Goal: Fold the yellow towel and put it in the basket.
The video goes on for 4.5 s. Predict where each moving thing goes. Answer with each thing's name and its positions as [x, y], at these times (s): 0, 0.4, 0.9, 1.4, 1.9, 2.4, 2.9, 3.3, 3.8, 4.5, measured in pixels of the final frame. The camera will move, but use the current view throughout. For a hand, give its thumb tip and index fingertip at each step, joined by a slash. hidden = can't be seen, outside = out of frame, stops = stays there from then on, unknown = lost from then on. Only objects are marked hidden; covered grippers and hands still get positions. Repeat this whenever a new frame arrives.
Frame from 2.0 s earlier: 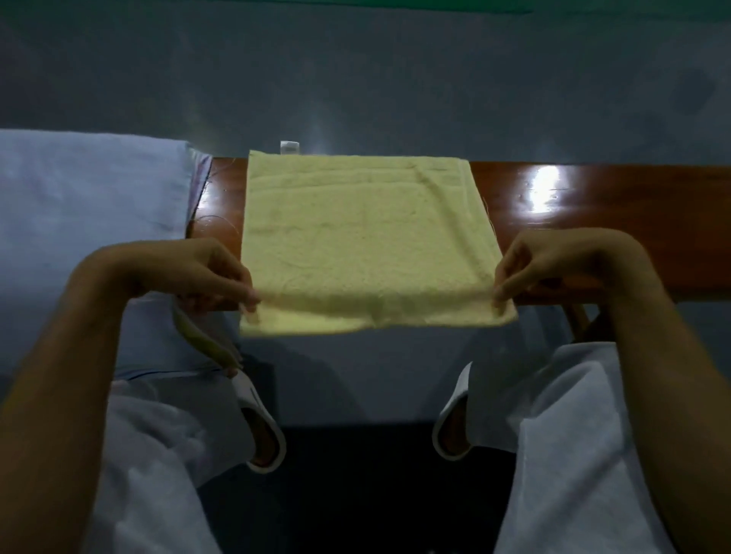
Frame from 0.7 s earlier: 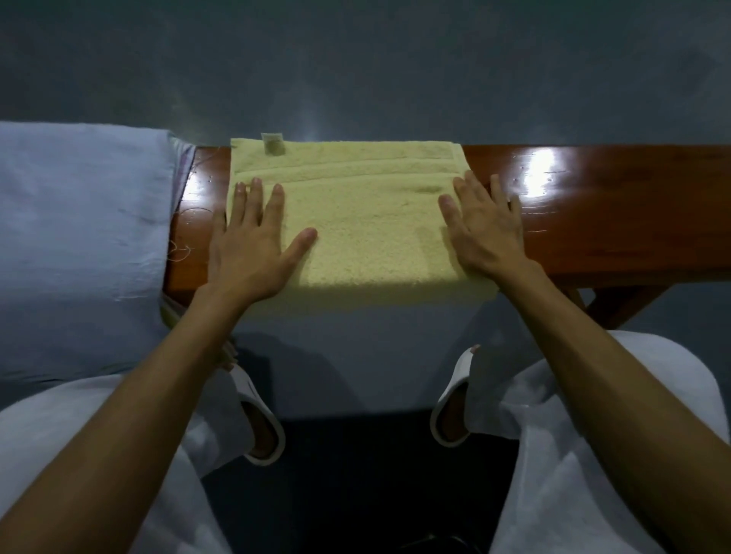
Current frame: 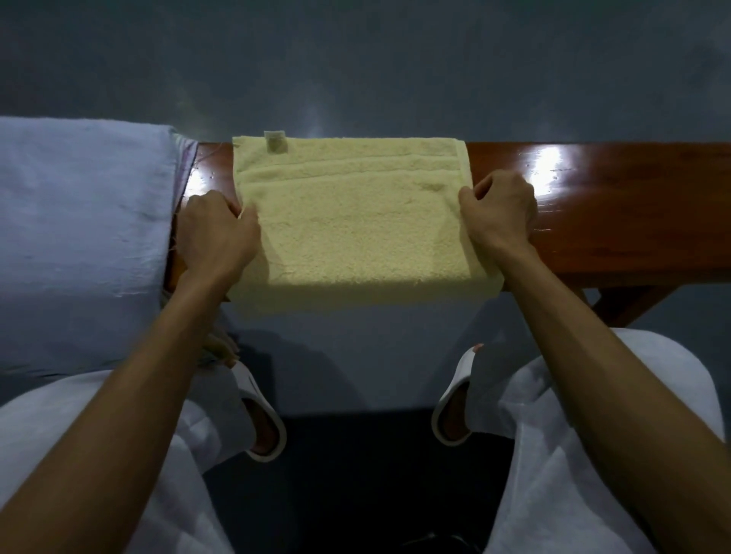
yellow towel: [362, 222] [362, 220] [363, 221] [365, 218] [368, 213] [363, 127] [363, 216] [359, 217] [366, 216] [366, 216]
left hand: [255, 200]/[239, 219] [248, 190]/[235, 199] [253, 215]/[257, 188] [237, 198]/[230, 178] [222, 159]/[223, 155] [187, 122]/[195, 138] [258, 221]/[226, 225] [260, 201]/[244, 181] [249, 181]/[244, 178] [269, 178]/[266, 179]
right hand: [463, 184]/[471, 192] [478, 183]/[487, 174] [465, 207]/[465, 189] [483, 181]/[491, 160] [508, 141]/[520, 140] [529, 103]/[539, 120] [477, 214]/[504, 219] [440, 191]/[436, 152] [440, 196]/[459, 167] [456, 200]/[461, 183]

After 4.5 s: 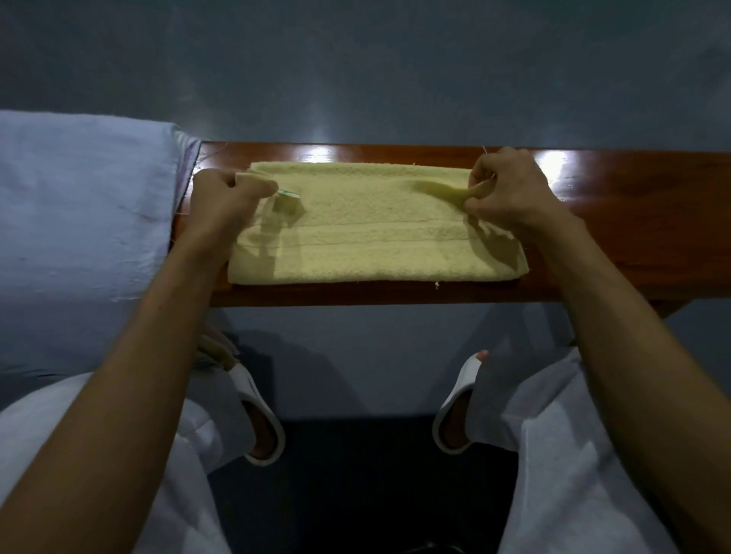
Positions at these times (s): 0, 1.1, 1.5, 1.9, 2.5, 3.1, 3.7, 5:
yellow towel: [372, 223] [377, 215] [378, 219] [376, 227] [377, 226] [415, 219] [364, 220] [363, 222]
left hand: [273, 181]/[270, 183] [370, 210]/[363, 168] [314, 211]/[295, 167] [311, 220]/[289, 178] [361, 237]/[333, 196] [306, 198]/[313, 201] [312, 212]/[316, 210] [319, 212]/[323, 185]
right hand: [466, 207]/[471, 191] [374, 219]/[378, 175] [434, 212]/[451, 169] [434, 220]/[451, 178] [470, 208]/[485, 209] [509, 159]/[527, 143] [385, 160]/[397, 142] [397, 201]/[404, 160]

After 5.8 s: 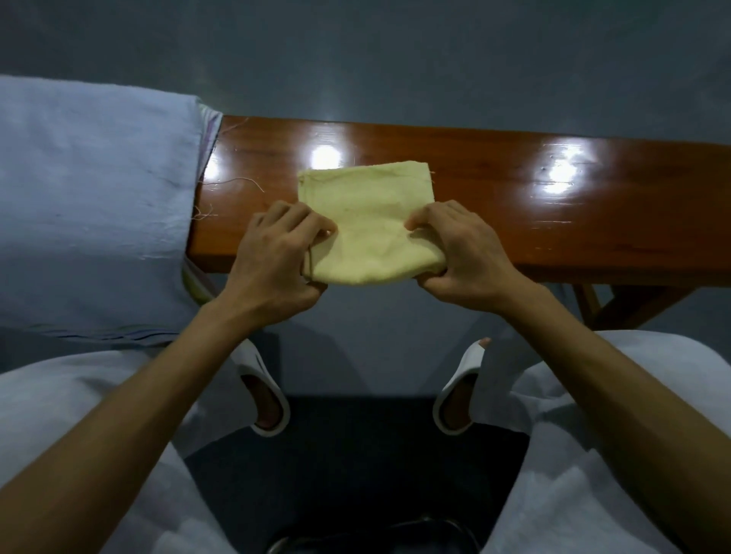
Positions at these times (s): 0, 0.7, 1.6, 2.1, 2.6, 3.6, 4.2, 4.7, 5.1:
yellow towel: [369, 223] [367, 201] [362, 192] [364, 203] [363, 206] [403, 219] [496, 237] [675, 318] [720, 418]
left hand: [327, 280]/[327, 230] [318, 170]/[315, 183] [363, 218]/[357, 174] [337, 208]/[315, 172] [323, 200]/[313, 176] [354, 221]/[357, 202] [439, 218]/[451, 213] [593, 306]/[649, 286] [658, 420]/[685, 395]
right hand: [414, 275]/[412, 227] [409, 174]/[417, 194] [369, 214]/[373, 171] [398, 208]/[403, 171] [410, 199]/[403, 169] [445, 221]/[437, 191] [554, 237]/[550, 207] [726, 334]/outside outside

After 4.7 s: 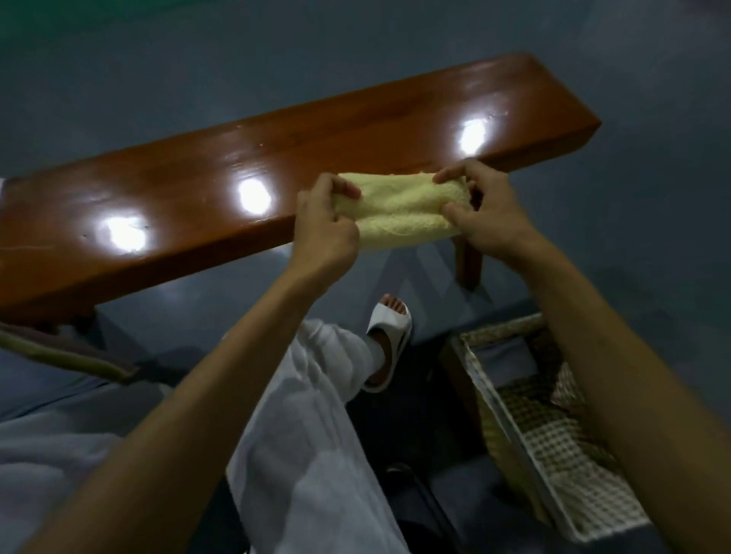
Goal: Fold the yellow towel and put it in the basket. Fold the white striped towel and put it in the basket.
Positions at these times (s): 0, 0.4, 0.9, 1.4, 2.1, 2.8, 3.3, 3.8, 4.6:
yellow towel: [400, 209] [502, 277] [549, 383] [542, 395] [520, 394] [531, 398] [531, 398] [531, 398] hidden
white striped towel: [29, 383] [29, 383] [29, 383] [29, 383] [29, 383] [29, 383] [29, 383] [29, 383] outside
left hand: [334, 224]/[357, 190] [457, 298]/[466, 269] [529, 402]/[528, 387] [540, 415]/[517, 396] [522, 408]/[503, 405] [522, 397]/[514, 383] [491, 255]/[474, 248] [244, 185]/[241, 179] outside
right hand: [445, 207]/[436, 182] [543, 280]/[534, 256] [578, 393]/[572, 371] [566, 406]/[555, 385] [546, 407]/[548, 401] [548, 408]/[556, 383] [514, 324]/[509, 314] [303, 178]/[295, 160] outside

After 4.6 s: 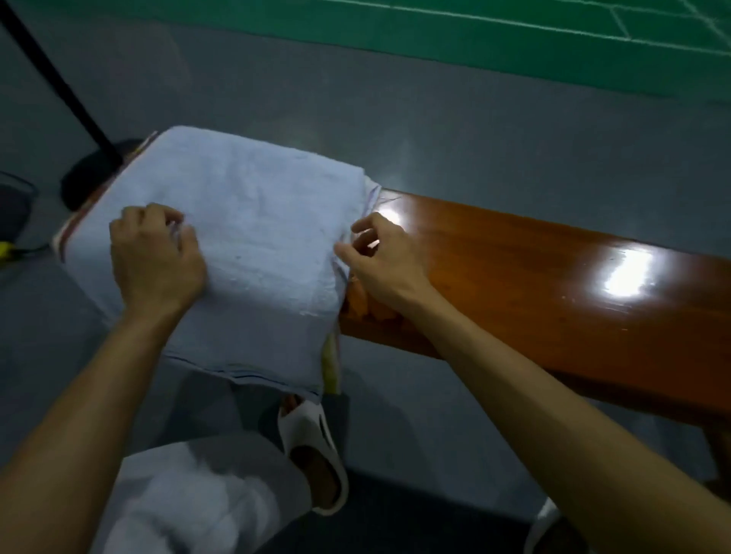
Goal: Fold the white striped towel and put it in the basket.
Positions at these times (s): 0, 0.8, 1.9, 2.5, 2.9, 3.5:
white striped towel: [234, 251] [319, 260] [654, 336] [627, 327] [638, 331] [639, 327]
left hand: [184, 228]/[173, 226] [223, 167]/[218, 180] [506, 280]/[485, 252] [458, 263]/[438, 276] [464, 255]/[444, 249] [444, 268]/[435, 249]
right hand: [333, 243]/[350, 234] [415, 233]/[431, 240] [678, 293]/[689, 287] [677, 310]/[682, 324] [698, 292]/[709, 290] [705, 316]/[705, 302]

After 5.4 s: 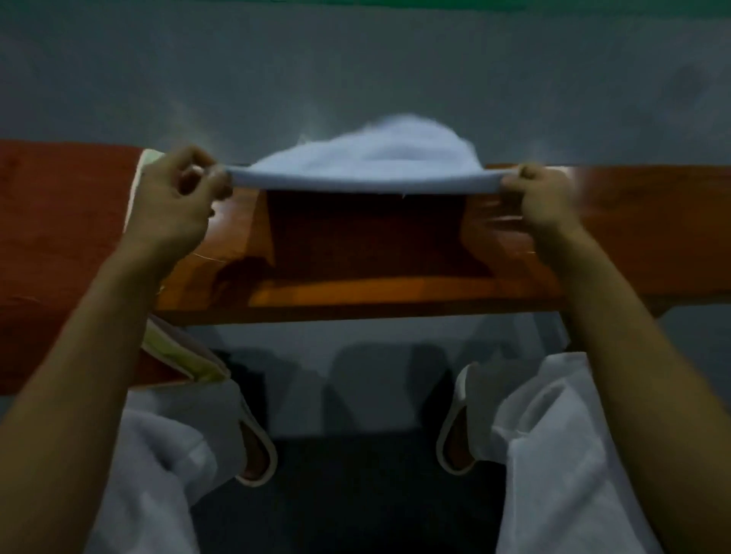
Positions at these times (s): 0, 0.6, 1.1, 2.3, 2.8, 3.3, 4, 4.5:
white striped towel: [371, 163] [354, 233] [358, 238] [359, 244] [359, 243] [357, 242] [361, 240] [363, 236]
left hand: [228, 169]/[230, 180] [262, 262]/[244, 274] [359, 246]/[334, 196] [253, 225]/[216, 216] [254, 209]/[250, 217] [249, 226]/[237, 208] [241, 217]/[232, 199] [224, 177]/[214, 169]
right hand: [503, 174]/[506, 178] [468, 246]/[484, 265] [360, 243]/[371, 198] [457, 211]/[476, 204] [450, 199]/[458, 209] [465, 217]/[474, 181] [474, 203]/[472, 181] [488, 173]/[492, 168]

